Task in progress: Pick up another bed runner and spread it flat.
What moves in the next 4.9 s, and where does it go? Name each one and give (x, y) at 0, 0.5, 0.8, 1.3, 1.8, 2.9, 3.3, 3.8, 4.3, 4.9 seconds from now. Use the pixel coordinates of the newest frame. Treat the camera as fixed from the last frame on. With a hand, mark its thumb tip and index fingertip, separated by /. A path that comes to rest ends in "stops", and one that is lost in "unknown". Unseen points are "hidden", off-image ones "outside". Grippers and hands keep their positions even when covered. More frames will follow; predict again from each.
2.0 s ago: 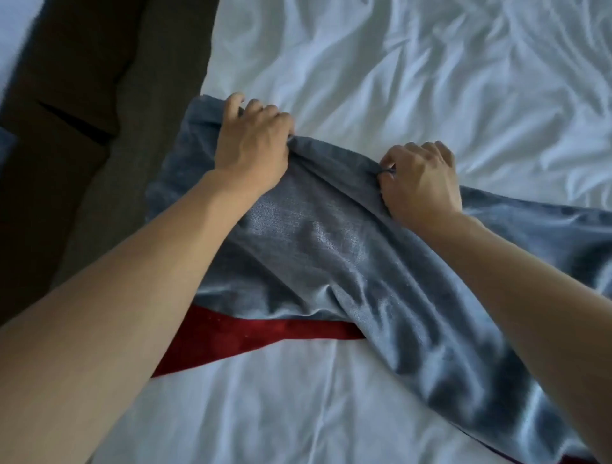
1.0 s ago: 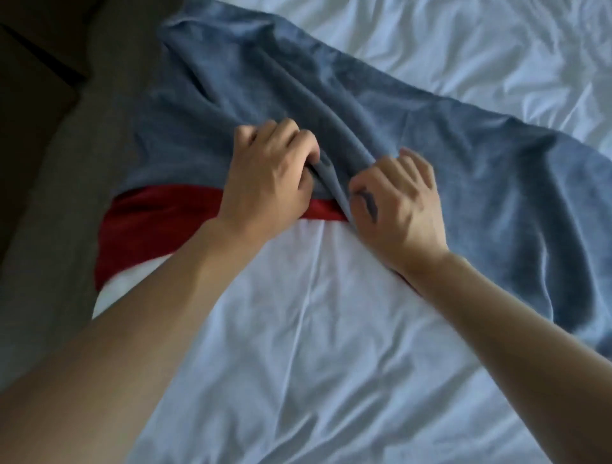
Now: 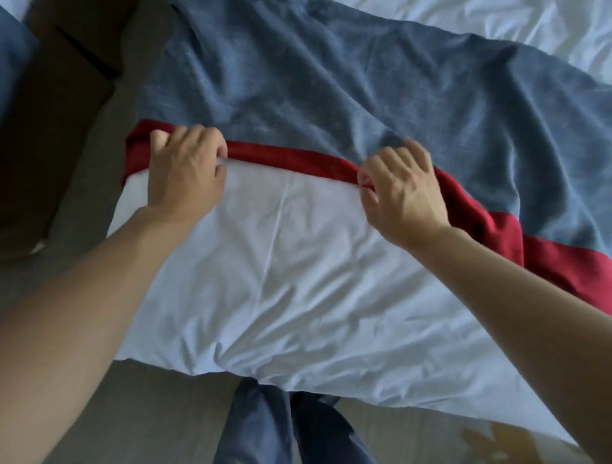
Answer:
blue bed runner with red stripe: (449, 120) (406, 113) (380, 105) (346, 107) (374, 126) (431, 162) (469, 168) (478, 184) (503, 196) (560, 213)
left hand: (213, 161)/(216, 156) (207, 149)/(215, 138) (210, 134)/(213, 143) (149, 161)/(153, 167) (229, 167)/(237, 173) (256, 222)/(257, 226) (304, 252)/(308, 239) (358, 265)/(361, 268) (441, 274)/(449, 272) (509, 297)/(515, 297)
right hand: (373, 184)/(368, 180) (355, 185)/(351, 166) (347, 165)/(349, 165) (304, 190)/(304, 190) (329, 215)/(324, 197) (376, 235)/(375, 227) (414, 265)/(407, 252) (442, 268)/(439, 265) (509, 280)/(500, 275) (579, 314)/(567, 291)

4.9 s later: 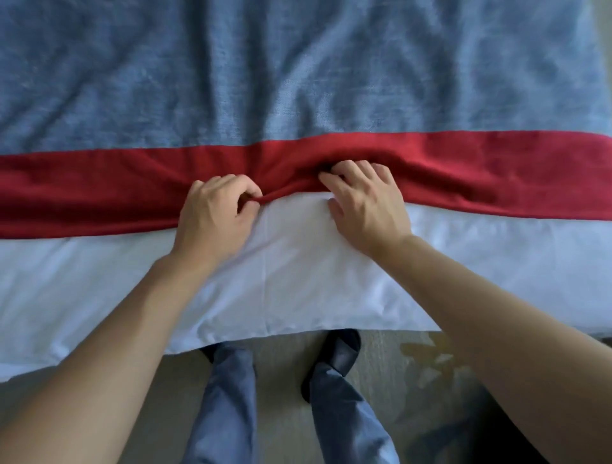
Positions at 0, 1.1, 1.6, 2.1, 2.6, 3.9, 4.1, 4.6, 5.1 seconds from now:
blue bed runner with red stripe: (249, 91) (300, 99) (415, 70) (393, 79) (197, 87) outside outside outside outside
left hand: (250, 203)/(255, 200) (355, 225)/(370, 222) (497, 221)/(508, 219) (507, 214)/(520, 212) (233, 226)/(245, 214) outside outside outside outside
right hand: (340, 195)/(328, 175) (437, 221)/(428, 216) (572, 220)/(562, 214) (559, 225)/(546, 213) (305, 223)/(292, 216) outside outside outside outside

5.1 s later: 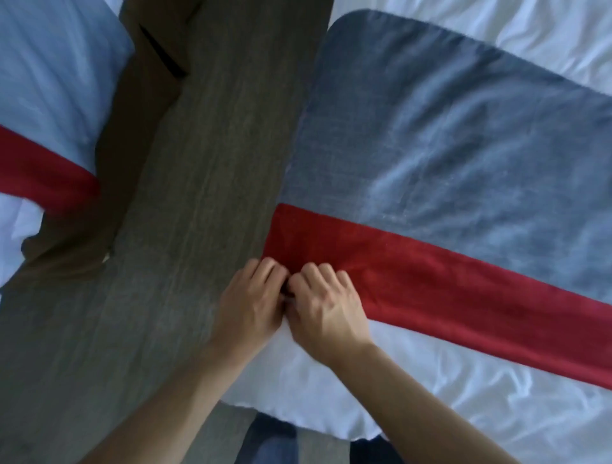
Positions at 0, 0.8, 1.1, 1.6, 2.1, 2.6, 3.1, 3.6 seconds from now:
blue bed runner with red stripe: (488, 206) outside (587, 233) (588, 232) outside outside outside outside
left hand: (275, 293)/(278, 292) (520, 219)/(518, 183) (520, 210)/(519, 172) (570, 177)/(565, 139) outside outside outside outside
right hand: (295, 300)/(299, 296) (531, 214)/(540, 179) outside outside outside outside outside outside

